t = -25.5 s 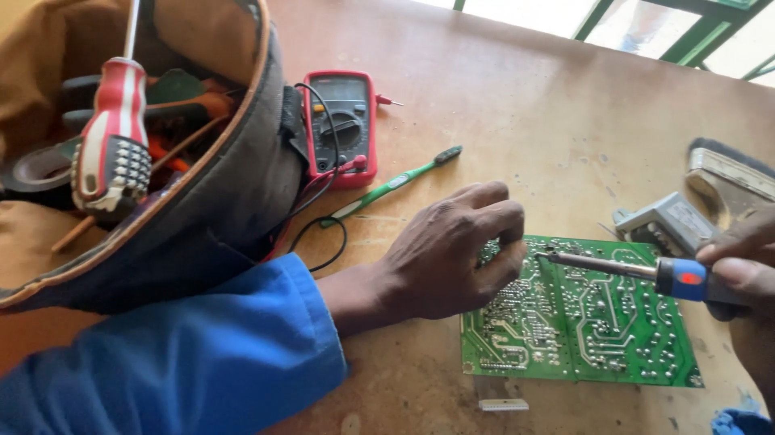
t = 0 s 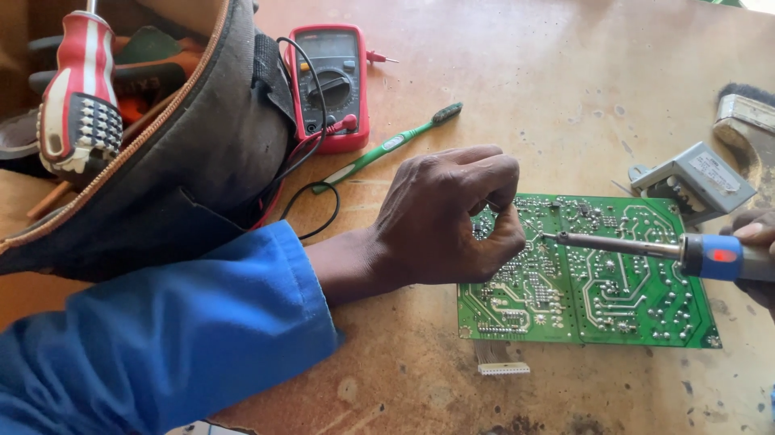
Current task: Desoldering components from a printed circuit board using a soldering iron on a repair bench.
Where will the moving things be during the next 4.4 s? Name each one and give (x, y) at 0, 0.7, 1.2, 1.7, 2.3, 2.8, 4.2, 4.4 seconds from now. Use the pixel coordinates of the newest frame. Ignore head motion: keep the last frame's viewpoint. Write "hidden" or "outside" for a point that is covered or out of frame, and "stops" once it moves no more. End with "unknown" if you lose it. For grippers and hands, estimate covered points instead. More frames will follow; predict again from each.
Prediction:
blue and grey soldering iron: hidden hidden (712, 257) (706, 261) (711, 252) (707, 253) (699, 257) (703, 244)

